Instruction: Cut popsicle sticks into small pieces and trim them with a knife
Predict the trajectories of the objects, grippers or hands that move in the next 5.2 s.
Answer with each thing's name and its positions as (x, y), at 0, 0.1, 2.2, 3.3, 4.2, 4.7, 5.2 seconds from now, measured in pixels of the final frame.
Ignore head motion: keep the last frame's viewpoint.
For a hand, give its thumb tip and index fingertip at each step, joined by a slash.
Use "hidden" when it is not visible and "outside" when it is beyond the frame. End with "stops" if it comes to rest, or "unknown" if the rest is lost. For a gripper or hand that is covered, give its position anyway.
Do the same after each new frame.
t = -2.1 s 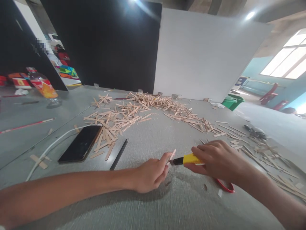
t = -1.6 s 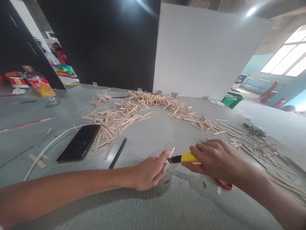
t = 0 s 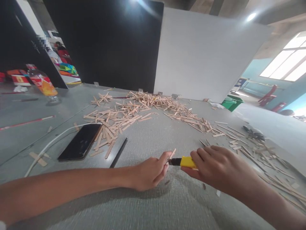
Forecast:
yellow utility knife: (188, 163) (188, 158) (191, 152) (194, 146) stops
wooden popsicle stick: (171, 156) (171, 153) (166, 157) (171, 159) (170, 164) (168, 164) (165, 164)
left hand: (170, 169)/(175, 154) (170, 166)/(174, 152) (174, 162)/(175, 156) (173, 174)/(183, 161) (175, 158)/(168, 160) (170, 149)/(168, 156) (170, 149)/(172, 152)
right hand: (185, 165)/(198, 165) (186, 163)/(197, 160) (188, 150)/(187, 148) (176, 164)/(173, 161) (172, 166)/(172, 165) (172, 165)/(171, 167) (173, 162)/(169, 162)

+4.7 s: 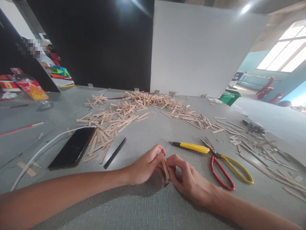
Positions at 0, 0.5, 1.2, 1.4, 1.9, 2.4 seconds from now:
left hand: (167, 151)/(165, 159) (167, 151)/(169, 154) (171, 157)/(169, 153) (170, 158)/(169, 153) (170, 158)/(169, 154) (166, 165)/(170, 154)
right hand: (170, 168)/(169, 170) (171, 164)/(167, 165) (173, 162)/(179, 168) (175, 150)/(177, 147) (172, 160)/(175, 153) (169, 163)/(173, 160)

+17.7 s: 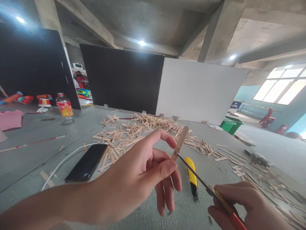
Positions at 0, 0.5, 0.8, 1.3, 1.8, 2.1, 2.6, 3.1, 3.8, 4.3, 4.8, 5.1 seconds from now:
yellow utility knife: (192, 176) (192, 176) (192, 176) (192, 176) (192, 176) (192, 176) (190, 156) (178, 162) (181, 166) (186, 170) (186, 170) (186, 173)
red and yellow handled scissors: hidden hidden hidden (211, 193) (205, 173) (211, 167) stops
wooden popsicle stick: (177, 149) (177, 150) (181, 154) (177, 145) (174, 144) (168, 156) (162, 160) (166, 157) (167, 161) stops
left hand: (181, 155)/(177, 154) (182, 153)/(180, 152) (183, 155)/(188, 154) (180, 147)/(181, 145) (174, 145)/(171, 150) (177, 158)/(167, 160) (166, 160)/(166, 163) (167, 162)/(167, 170) (166, 166)/(164, 178) (169, 170)/(164, 179) (169, 172)/(164, 178) (168, 173)/(164, 177)

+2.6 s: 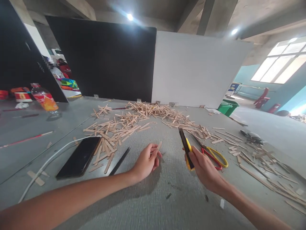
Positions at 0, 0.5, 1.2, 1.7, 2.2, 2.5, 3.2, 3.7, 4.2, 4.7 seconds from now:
yellow utility knife: (186, 150) (179, 165) (180, 169) (181, 171) (181, 171) (181, 174) (180, 173) (186, 169) (189, 165) (186, 170)
wooden popsicle stick: (158, 148) (162, 145) (163, 149) (163, 151) (162, 151) (162, 150) (161, 151) (163, 152) (165, 153) (163, 152)
left hand: (162, 148)/(163, 151) (163, 150)/(163, 158) (162, 154)/(160, 166) (165, 157)/(160, 166) (165, 160)/(161, 165) (165, 161)/(161, 164) (164, 161)/(161, 163) (165, 163)/(161, 165) stops
right hand: (188, 153)/(186, 160) (178, 166)/(175, 156) (178, 169)/(174, 159) (177, 170)/(174, 160) (178, 169)/(172, 159) (178, 170)/(174, 158) (177, 170)/(172, 158) (181, 167)/(174, 158) (187, 164)/(177, 157) (180, 169)/(174, 159)

